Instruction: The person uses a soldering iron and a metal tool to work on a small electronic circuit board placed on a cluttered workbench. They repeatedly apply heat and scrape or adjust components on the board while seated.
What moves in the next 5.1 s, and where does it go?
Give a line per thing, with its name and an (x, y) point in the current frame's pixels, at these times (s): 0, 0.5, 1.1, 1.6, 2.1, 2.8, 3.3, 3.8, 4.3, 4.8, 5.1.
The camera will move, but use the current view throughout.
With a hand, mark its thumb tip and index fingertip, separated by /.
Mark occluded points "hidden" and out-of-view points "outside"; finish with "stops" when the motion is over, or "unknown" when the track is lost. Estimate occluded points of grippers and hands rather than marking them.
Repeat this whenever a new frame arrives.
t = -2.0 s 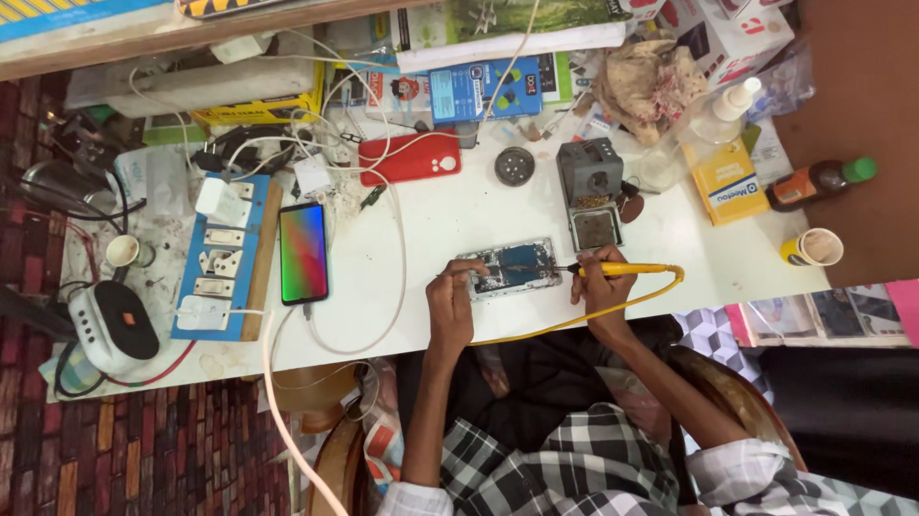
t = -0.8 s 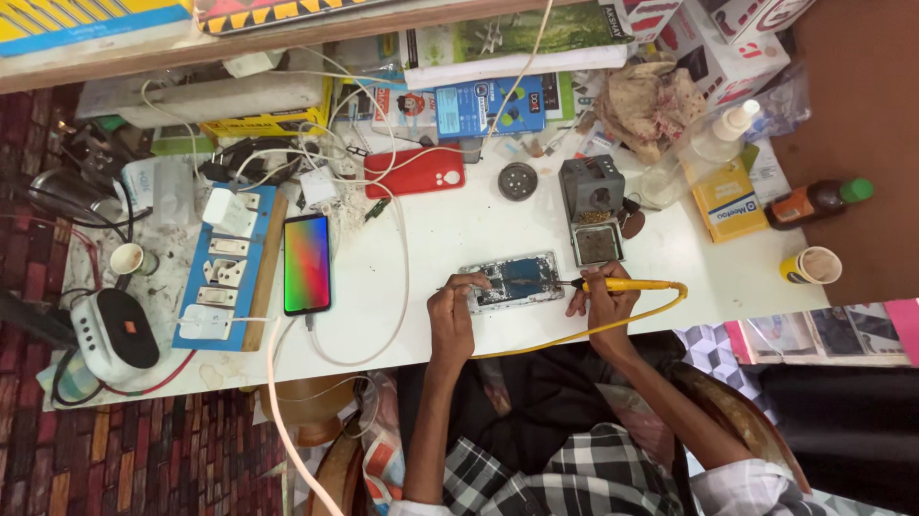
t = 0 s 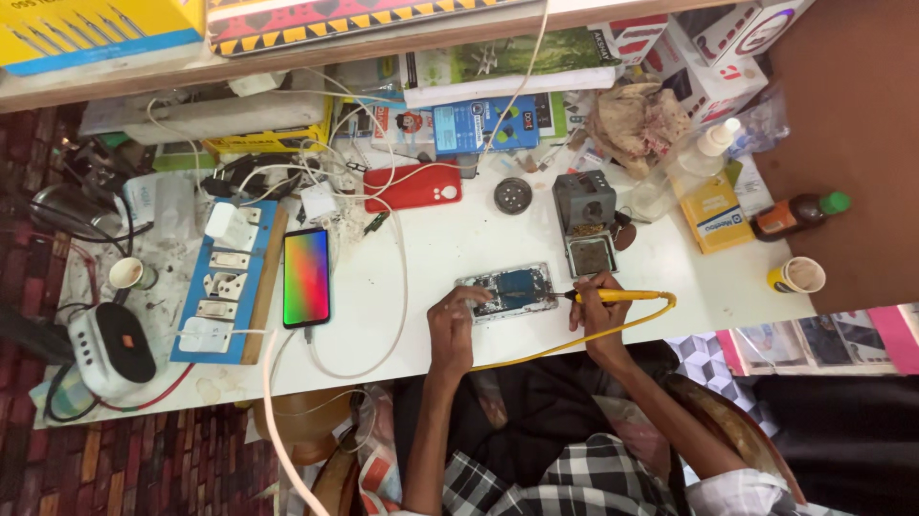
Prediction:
metal tweezers: (468, 300) (457, 300) (450, 298) (453, 305) (443, 301) (453, 309) (463, 312) stops
left hand: (464, 298)/(487, 301) (454, 304)/(455, 272) (439, 292)/(458, 295) (442, 293)/(470, 303) (437, 296)/(454, 298) (444, 301)/(462, 300) (459, 307)/(474, 310) (457, 304)/(475, 306) (453, 306)/(470, 313) stops

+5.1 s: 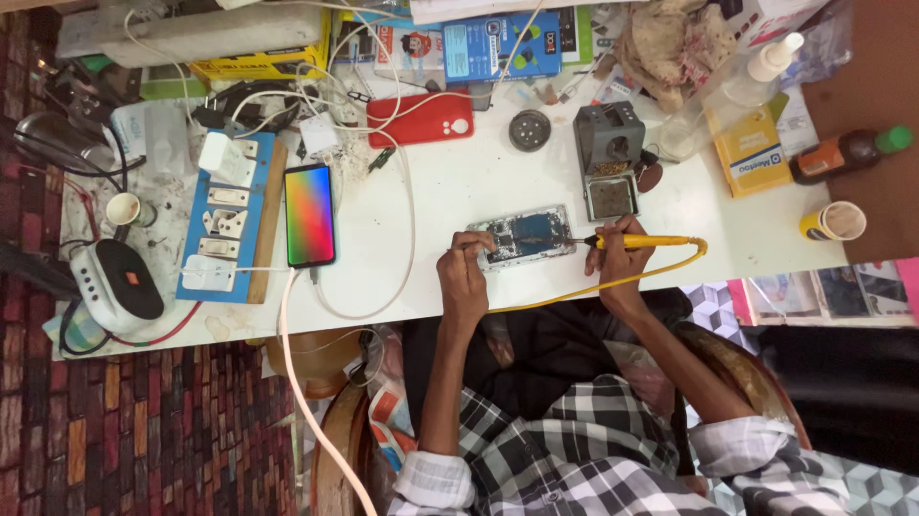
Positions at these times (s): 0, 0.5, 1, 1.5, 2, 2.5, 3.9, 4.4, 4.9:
metal tweezers: (478, 245) (471, 241) (487, 244) (482, 235) (474, 222) (465, 231) (488, 233) (483, 237) (478, 238)
left hand: (468, 242)/(485, 243) (465, 237)/(482, 238) (482, 241)/(497, 245) (470, 227)/(490, 231) (460, 213)/(485, 216) (452, 220)/(475, 220) (482, 228)/(491, 243) (477, 228)/(487, 241) (471, 234)/(482, 244)

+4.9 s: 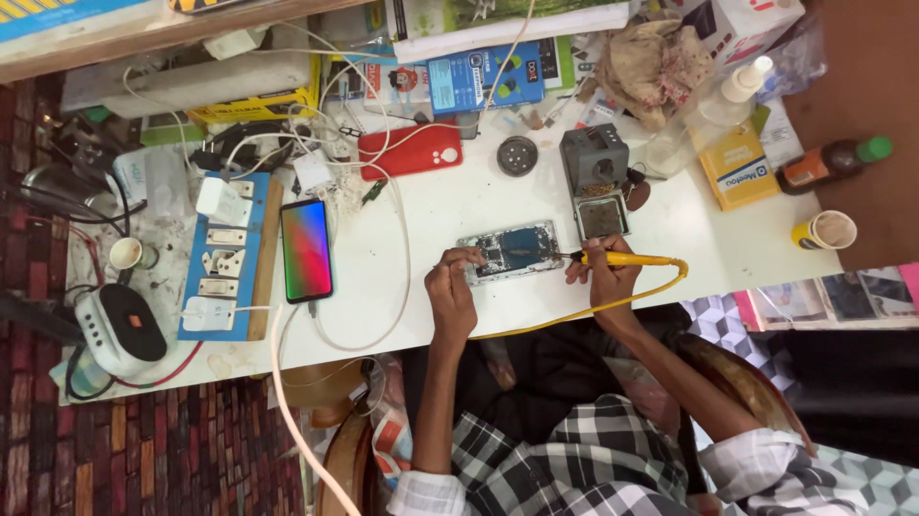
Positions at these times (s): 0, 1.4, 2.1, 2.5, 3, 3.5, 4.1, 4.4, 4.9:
yellow soldering iron: (606, 258) (604, 260) (603, 262) (605, 262) (600, 238) (603, 240) (599, 240) (604, 242) (605, 245)
right hand: (594, 239)/(590, 253) (593, 242)/(592, 258) (592, 244)/(591, 259) (596, 244)/(597, 256) (581, 241)/(585, 227) (594, 225)/(579, 239) (586, 229)/(575, 238) (592, 228)/(582, 240) (596, 231)/(582, 242)

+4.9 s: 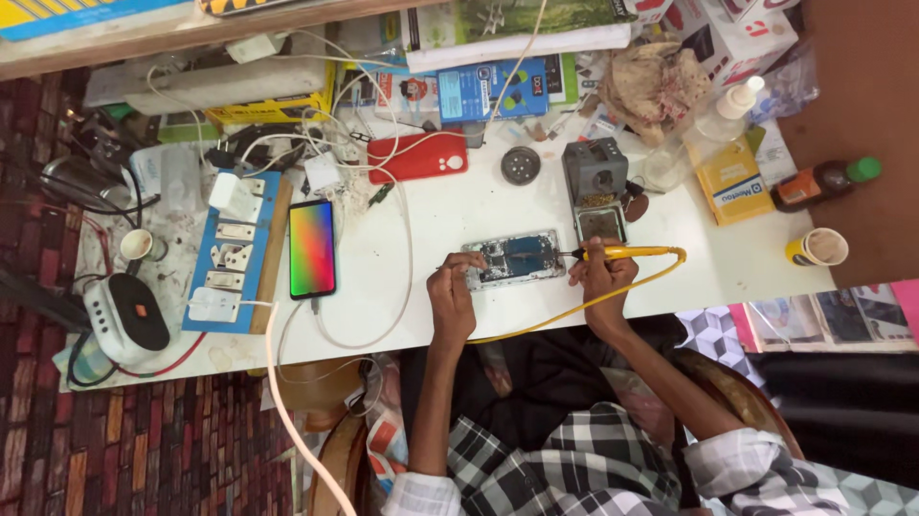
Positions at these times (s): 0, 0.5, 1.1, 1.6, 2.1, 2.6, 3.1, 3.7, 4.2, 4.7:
metal tweezers: (467, 267) (467, 267) (478, 264) (473, 262) (478, 254) (467, 263) (467, 260) (458, 256) (453, 259) (440, 263)
left hand: (461, 261)/(474, 269) (461, 262)/(474, 270) (470, 258)/(485, 261) (464, 259)/(480, 259) (465, 254)/(480, 256) (458, 259)/(473, 260) (459, 257)/(475, 258) (454, 258)/(470, 257) (448, 257)/(465, 260) (435, 256)/(452, 256)

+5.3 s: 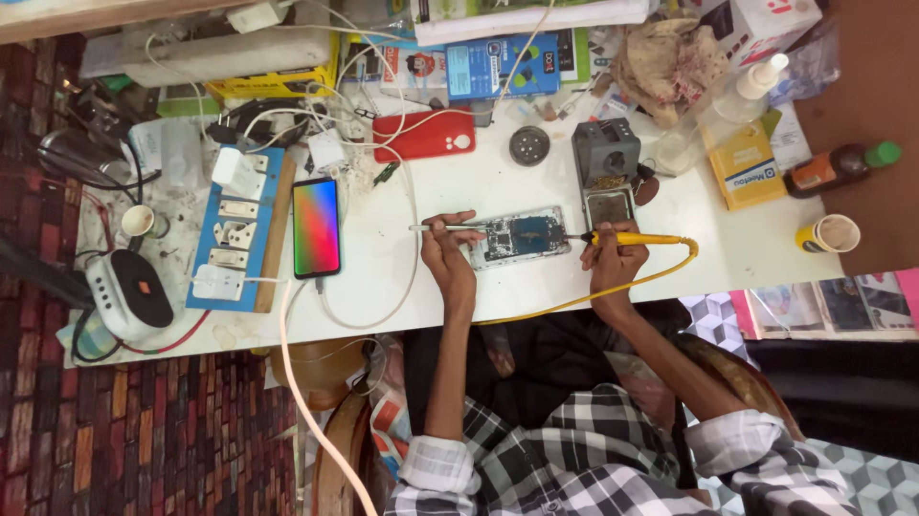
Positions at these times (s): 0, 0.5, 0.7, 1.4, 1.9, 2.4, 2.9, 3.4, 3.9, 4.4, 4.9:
metal tweezers: (449, 226) (458, 214) (460, 216) (457, 219) (465, 234) (467, 233) (474, 240) (479, 248) stops
left hand: (437, 222)/(458, 221) (444, 212)/(464, 211) (444, 211)/(467, 212) (441, 213)/(465, 213) (458, 229)/(474, 232) (461, 227)/(479, 233) (470, 234)/(486, 242) (473, 243)/(492, 250) (472, 238)/(486, 243) (474, 242)/(489, 251) (471, 242)/(486, 251)

